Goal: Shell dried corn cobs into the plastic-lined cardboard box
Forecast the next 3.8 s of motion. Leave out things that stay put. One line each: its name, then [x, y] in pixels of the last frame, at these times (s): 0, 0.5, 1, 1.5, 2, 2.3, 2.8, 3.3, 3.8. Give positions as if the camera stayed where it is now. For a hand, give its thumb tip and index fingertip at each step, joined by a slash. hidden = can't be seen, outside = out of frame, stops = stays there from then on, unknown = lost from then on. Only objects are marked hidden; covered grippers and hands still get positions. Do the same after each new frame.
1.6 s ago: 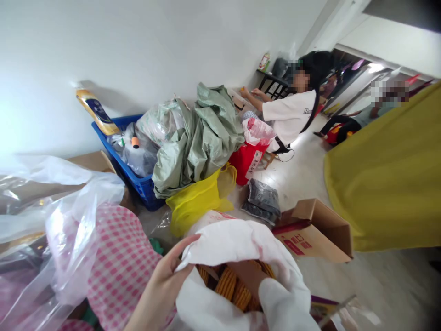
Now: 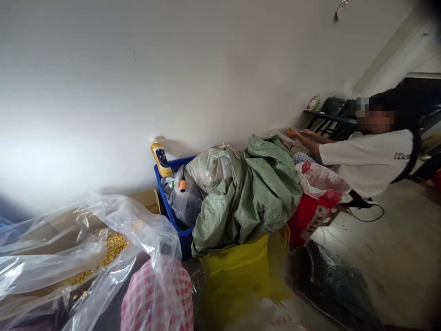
short pale corn cob: hidden hidden outside outside outside [251, 312] [204, 317] [196, 317] [192, 307]

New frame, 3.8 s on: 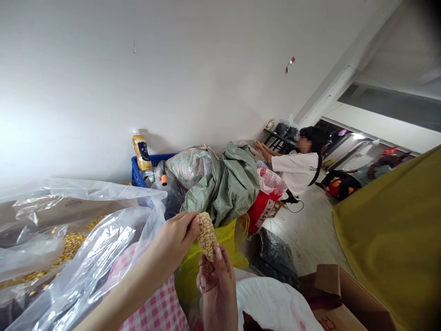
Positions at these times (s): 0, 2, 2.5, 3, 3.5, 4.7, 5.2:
short pale corn cob: [207, 236] [194, 249] [192, 250] [180, 241] [128, 204] [94, 183] [140, 160]
right hand: [219, 250]/[212, 248] [203, 265]/[196, 273] [203, 268]/[194, 270] [182, 263]/[192, 248] [127, 229]/[152, 216] [87, 211]/[114, 194] [141, 181]/[130, 179]

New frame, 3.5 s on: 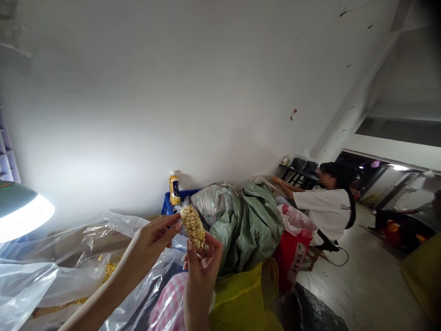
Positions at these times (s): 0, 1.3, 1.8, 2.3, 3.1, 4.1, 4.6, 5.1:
short pale corn cob: [194, 228] [174, 213] [200, 200] [194, 207] [119, 234] stops
left hand: [182, 225]/[186, 217] [157, 223]/[165, 207] [153, 221]/[160, 214] [144, 224]/[149, 221] [114, 227]/[113, 240] [114, 231]/[118, 242] [115, 230]/[118, 242] [114, 228]/[114, 241]
right hand: [193, 246]/[202, 239] [174, 230]/[181, 222] [201, 213]/[195, 212] [196, 220]/[189, 219] [126, 224]/[124, 234] [132, 224]/[131, 232] stops

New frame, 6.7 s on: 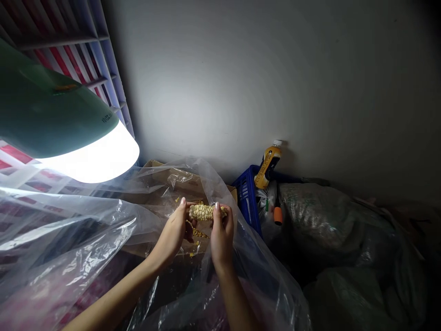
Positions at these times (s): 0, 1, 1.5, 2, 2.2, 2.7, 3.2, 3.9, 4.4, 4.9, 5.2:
short pale corn cob: [203, 212] [201, 216] [202, 217] [204, 217] [207, 219] [209, 219] [212, 218] [210, 215] [209, 218] [214, 217] [214, 217]
left hand: [191, 204]/[198, 209] [194, 206]/[195, 225] [195, 207]/[192, 224] [208, 216]/[205, 214] [206, 218]/[204, 215] [209, 223]/[206, 210] [203, 223]/[204, 208] [203, 219]/[202, 206] [202, 221]/[201, 208] [201, 212]/[210, 210] [203, 212]/[209, 208]
right hand: [219, 206]/[214, 210] [215, 208]/[211, 213] [213, 209]/[209, 213] [214, 208]/[209, 219] [214, 210]/[210, 221] [216, 210]/[210, 218] [216, 209]/[214, 215] [215, 208]/[213, 216] [215, 211]/[212, 216] [224, 210]/[221, 218] [223, 210]/[220, 218]

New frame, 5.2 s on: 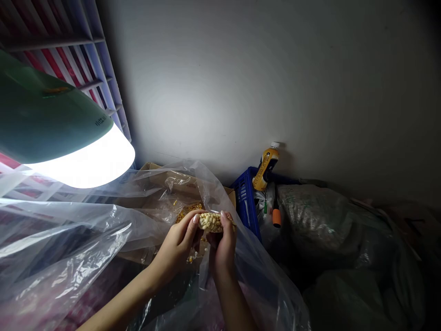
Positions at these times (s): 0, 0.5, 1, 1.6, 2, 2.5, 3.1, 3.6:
short pale corn cob: [212, 222] [211, 220] [207, 218] [201, 223] [202, 219] [200, 222] [200, 223] [210, 222]
left hand: [201, 217]/[207, 212] [204, 220]/[206, 216] [191, 212]/[199, 206] [188, 224]/[194, 207] [192, 220]/[196, 207] [192, 224]/[195, 202] [194, 224]/[202, 207] [205, 221]/[211, 207]
right hand: [221, 214]/[218, 222] [220, 212]/[215, 221] [208, 218]/[209, 215] [211, 229]/[207, 218] [212, 224]/[201, 215] [211, 223]/[198, 215] [207, 221]/[193, 214] [216, 217]/[196, 212]

